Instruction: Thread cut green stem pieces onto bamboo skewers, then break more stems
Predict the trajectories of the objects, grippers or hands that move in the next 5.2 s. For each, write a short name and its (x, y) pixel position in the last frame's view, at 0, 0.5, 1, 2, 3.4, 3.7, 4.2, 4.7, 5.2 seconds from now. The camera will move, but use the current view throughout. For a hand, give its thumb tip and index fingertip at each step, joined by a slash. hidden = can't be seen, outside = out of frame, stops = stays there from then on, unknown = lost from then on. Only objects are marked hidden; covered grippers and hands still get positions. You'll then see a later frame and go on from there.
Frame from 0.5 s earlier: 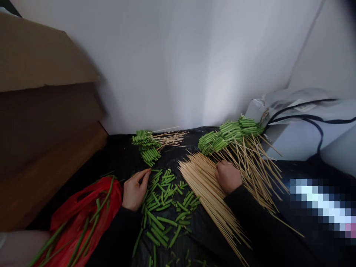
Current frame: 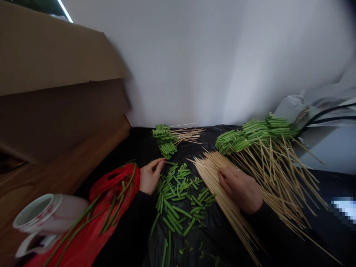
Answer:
bamboo skewer: (218, 172) (217, 194) (217, 187) (205, 182) (203, 184) (203, 185) (202, 186) (203, 187) (204, 188)
short green stem piece: hidden hidden (175, 175) (187, 173) (191, 175) (190, 175) (191, 177) (192, 178) (189, 179)
left hand: (164, 162)/(165, 159) (177, 177)/(186, 168) (179, 175)/(179, 173) (187, 177)/(189, 173) (189, 180)/(189, 176) (189, 179)/(189, 175) (190, 182)/(189, 178) (190, 182)/(189, 178) (189, 183)/(187, 180)
right hand: (221, 175)/(221, 178) (215, 183)/(226, 187) (212, 184)/(225, 187) (216, 189)/(205, 181) (215, 193)/(203, 182) (215, 193)/(203, 182) (215, 195)/(202, 183) (212, 192)/(204, 184) (212, 194)/(204, 187)

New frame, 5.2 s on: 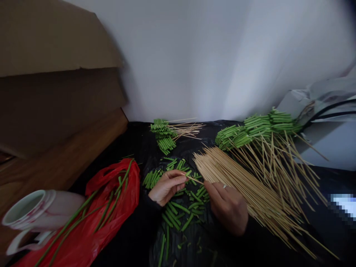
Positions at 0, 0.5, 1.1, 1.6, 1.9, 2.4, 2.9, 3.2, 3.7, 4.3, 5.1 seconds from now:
bamboo skewer: (204, 184) (201, 188) (206, 179) (206, 181) (205, 181) (204, 182) (202, 182) (202, 183) (202, 183) (201, 187) (207, 177)
short green stem piece: (188, 174) (201, 185) (204, 179) (203, 179) (202, 180) (201, 179) (200, 181) (200, 182) (200, 182) (200, 184) (205, 175)
short green stem piece: hidden hidden hidden (156, 170) (174, 169) (178, 168) (178, 168) (178, 170) (179, 170) (185, 176) (202, 175)
left hand: (188, 179)/(186, 176) (200, 190)/(199, 187) (154, 171)/(147, 175) (157, 172)/(156, 174) (176, 170)/(175, 171) (179, 172)/(177, 169) (178, 173)/(176, 171) (179, 176)/(178, 173) (180, 173)/(179, 172) (187, 179)/(186, 180) (174, 170)/(173, 168)

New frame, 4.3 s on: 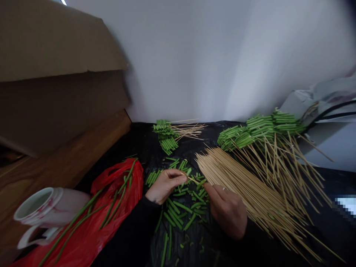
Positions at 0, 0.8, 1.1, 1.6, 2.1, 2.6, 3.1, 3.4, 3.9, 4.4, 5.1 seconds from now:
bamboo skewer: (204, 186) (210, 177) (210, 177) (210, 178) (208, 178) (208, 179) (207, 180) (207, 182) (205, 181) (206, 182) (204, 186)
short green stem piece: (202, 183) (207, 175) (207, 176) (207, 176) (206, 178) (205, 178) (204, 179) (204, 182) (200, 178) (196, 177) (197, 180)
short green stem piece: (188, 175) (205, 174) (205, 175) (205, 176) (203, 177) (203, 178) (202, 179) (202, 180) (198, 177) (193, 176) (195, 179)
short green stem piece: hidden hidden hidden (186, 181) (183, 167) (183, 166) (184, 167) (183, 167) (182, 166) (181, 167) (192, 179)
left hand: (189, 179)/(188, 179) (177, 169)/(176, 168) (176, 171)/(176, 170) (191, 184)/(192, 182) (183, 170)/(185, 167) (183, 171)/(184, 167) (183, 170)/(184, 168) (184, 172)/(184, 169) (181, 169)/(180, 167) (182, 170)/(182, 171) (194, 181)/(193, 181)
right hand: (212, 193)/(203, 185) (216, 186)/(208, 177) (217, 184)/(209, 175) (215, 184)/(208, 176) (216, 187)/(207, 178) (215, 187)/(206, 180) (215, 188)/(206, 180) (215, 190)/(205, 182) (213, 189)/(206, 180) (215, 190)/(206, 184) (210, 192)/(204, 187)

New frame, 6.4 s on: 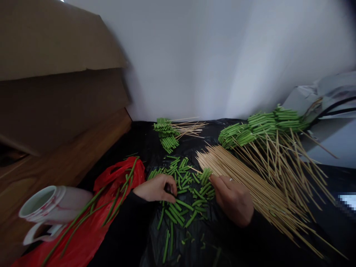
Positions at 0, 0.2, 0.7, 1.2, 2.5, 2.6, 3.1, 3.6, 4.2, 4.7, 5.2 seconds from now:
bamboo skewer: (210, 177) (210, 177) (211, 176) (208, 179) (207, 182) (207, 183) (206, 179) (206, 181) (204, 183) (209, 176) (209, 176)
short green stem piece: (208, 176) (208, 176) (209, 175) (205, 178) (204, 181) (205, 181) (201, 177) (199, 178) (198, 179) (202, 173) (202, 173)
short green stem piece: (206, 175) (206, 175) (207, 175) (203, 178) (202, 179) (202, 180) (199, 176) (197, 176) (196, 177) (200, 171) (200, 172)
short green stem piece: (204, 174) (204, 174) (204, 174) (200, 177) (200, 178) (200, 179) (197, 175) (195, 175) (193, 177) (198, 170) (197, 170)
green stem piece: hidden hidden (173, 185) (182, 169) (184, 167) (185, 168) (182, 165) (182, 167) (191, 174) (195, 168) (195, 169)
green stem piece: hidden hidden hidden hidden hidden hidden hidden hidden hidden (189, 188) (177, 171)
left hand: (177, 198)/(176, 195) (173, 203)/(175, 200) (179, 182)/(178, 182) (182, 170)/(184, 169) (184, 173)/(183, 170) (185, 174)/(183, 171) (182, 170)/(181, 167) (182, 171)/(180, 169) (190, 178)/(189, 176) (191, 190)/(192, 189) (182, 170)/(181, 169)
right hand: (216, 183)/(210, 179) (216, 183)/(210, 178) (217, 182)/(210, 178) (212, 186)/(206, 182) (213, 188)/(205, 181) (212, 189)/(205, 181) (212, 186)/(205, 179) (214, 188)/(206, 181) (212, 189)/(205, 182) (217, 185)/(209, 177) (217, 185)/(209, 177)

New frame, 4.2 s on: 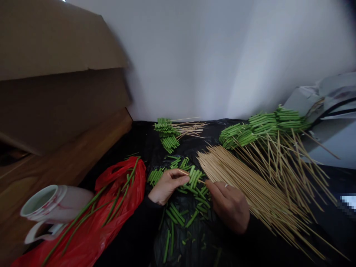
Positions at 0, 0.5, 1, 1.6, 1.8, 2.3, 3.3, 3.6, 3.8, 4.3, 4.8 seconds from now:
bamboo skewer: (205, 183) (210, 176) (209, 176) (207, 179) (208, 179) (207, 179) (207, 181) (207, 181) (207, 181) (205, 184) (209, 177)
short green stem piece: (199, 179) (203, 173) (203, 173) (200, 176) (200, 176) (200, 176) (199, 177) (200, 177) (199, 178) (199, 180) (202, 173)
short green stem piece: (196, 177) (201, 171) (200, 172) (198, 174) (198, 174) (198, 175) (197, 176) (198, 176) (197, 177) (196, 179) (200, 172)
short green stem piece: (194, 177) (199, 170) (198, 170) (196, 173) (195, 173) (195, 174) (195, 175) (195, 175) (195, 175) (194, 177) (197, 171)
green stem piece: hidden (189, 188) (177, 171) (177, 165) (178, 165) (178, 165) (180, 165) (181, 167) (181, 167) (189, 174) (192, 168)
left hand: (190, 178)/(190, 176) (192, 190)/(192, 189) (182, 170)/(181, 169) (178, 166)/(181, 165) (178, 166)/(181, 165) (179, 167)/(180, 167) (181, 167)/(181, 166) (181, 168)/(181, 168) (183, 169)/(183, 170) (190, 176)/(189, 177) (166, 160)/(167, 158)

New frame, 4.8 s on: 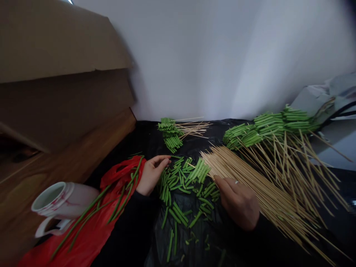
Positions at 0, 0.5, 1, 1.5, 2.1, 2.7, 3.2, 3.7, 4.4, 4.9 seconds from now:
green stem piece: hidden hidden hidden hidden hidden (166, 191) (178, 168) (180, 166) stops
left hand: (170, 160)/(171, 157) (164, 168)/(165, 165) (172, 171)/(175, 165) (173, 163)/(173, 165) (177, 172)/(179, 168) (167, 194)/(166, 193) (179, 168)/(182, 166) stops

